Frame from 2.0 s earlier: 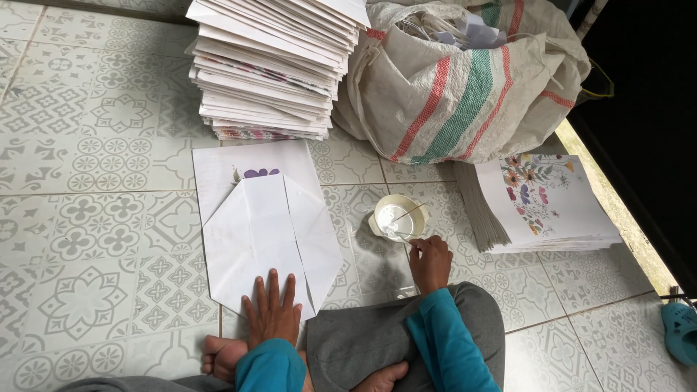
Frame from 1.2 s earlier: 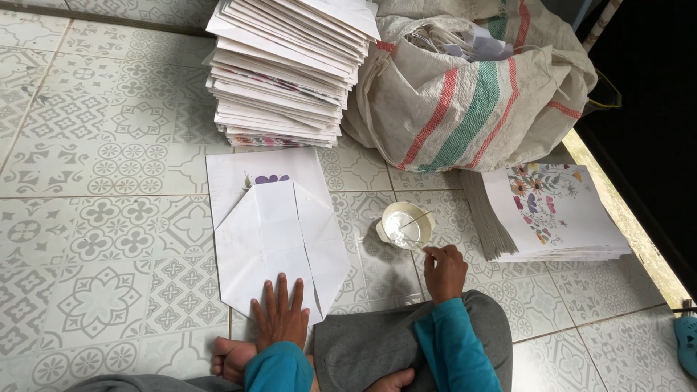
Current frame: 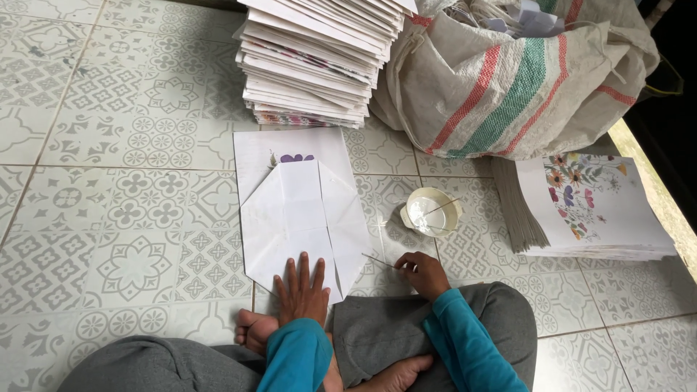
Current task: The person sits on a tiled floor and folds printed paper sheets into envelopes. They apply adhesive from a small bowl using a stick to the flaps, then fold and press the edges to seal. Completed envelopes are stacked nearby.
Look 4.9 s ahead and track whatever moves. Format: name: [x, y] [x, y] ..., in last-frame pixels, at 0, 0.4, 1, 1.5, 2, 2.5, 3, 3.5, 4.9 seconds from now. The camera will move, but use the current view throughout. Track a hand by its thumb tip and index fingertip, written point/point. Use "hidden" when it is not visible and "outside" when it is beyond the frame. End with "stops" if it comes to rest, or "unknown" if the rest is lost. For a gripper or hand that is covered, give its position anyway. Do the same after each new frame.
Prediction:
thin glue stick: [380, 261] [384, 252] [379, 254] [341, 298] [340, 300] [331, 301] [328, 301] [434, 233] [369, 282]
left hand: [326, 289]/[318, 260] [326, 290]/[318, 260] [320, 288]/[313, 259] [303, 302]/[296, 269] [294, 309]/[294, 270] [293, 308]/[295, 269] [291, 311]/[292, 270] [292, 292]/[291, 268] [317, 300]/[314, 280]
right hand: [403, 276]/[397, 270] [393, 290]/[384, 287] [384, 287]/[377, 283] [367, 290]/[363, 291] [366, 295]/[363, 295] [358, 300]/[355, 299] [354, 299]/[352, 299] [453, 244]/[445, 238] [397, 308]/[389, 296]

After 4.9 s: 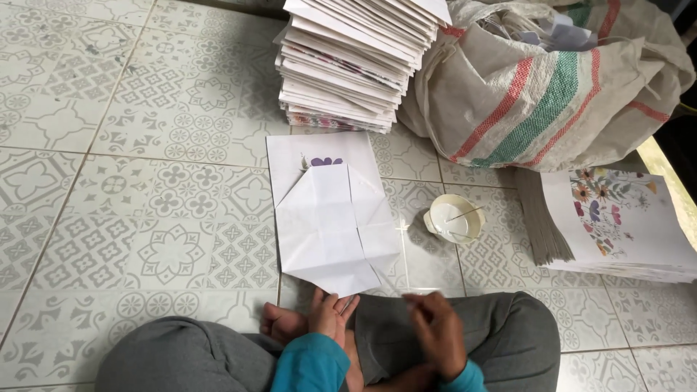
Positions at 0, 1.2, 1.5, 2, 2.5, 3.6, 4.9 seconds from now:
thin glue stick: [389, 283] [360, 304] [383, 296] [454, 245] [460, 241] [323, 266] [312, 258]
left hand: [336, 298]/[334, 279] [344, 298]/[342, 284] [344, 300]/[341, 281] [341, 301]/[339, 284] [341, 305]/[323, 282] [343, 304]/[309, 278] [343, 306]/[310, 279]
right hand: [416, 311]/[408, 298] [377, 336]/[372, 321] [398, 326]/[394, 311] [452, 272]/[450, 262] [475, 257]/[470, 249] [350, 255]/[342, 256] [342, 250]/[334, 250]

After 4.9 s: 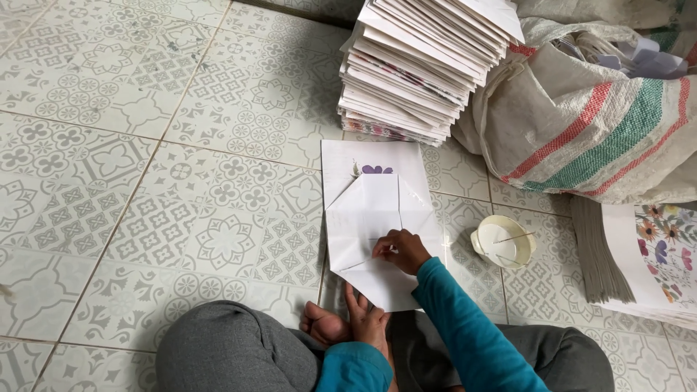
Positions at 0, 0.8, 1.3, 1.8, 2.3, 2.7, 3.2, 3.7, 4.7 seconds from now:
white floral-print paper envelope: [380, 223] [380, 225] [379, 225] [378, 224] [383, 222] [376, 217] [376, 221] [377, 210] [377, 202]
thin glue stick: [357, 264] [378, 282] [377, 282] [475, 254] [511, 249] [514, 264] stops
left hand: [382, 315]/[349, 284] [381, 316]/[349, 285] [381, 315]/[348, 286] [376, 307]/[345, 285] [356, 304]/[327, 282] [333, 244]/[323, 209] [323, 239]/[325, 197] [323, 241]/[349, 230] [364, 237]/[362, 210]
right hand: [384, 259]/[377, 258] [398, 270]/[394, 270] [399, 271]/[395, 270] [483, 265]/[478, 256] [515, 262]/[515, 250] [444, 295]/[441, 249] [432, 283]/[441, 240] [422, 276]/[443, 232] [376, 247]/[380, 217]

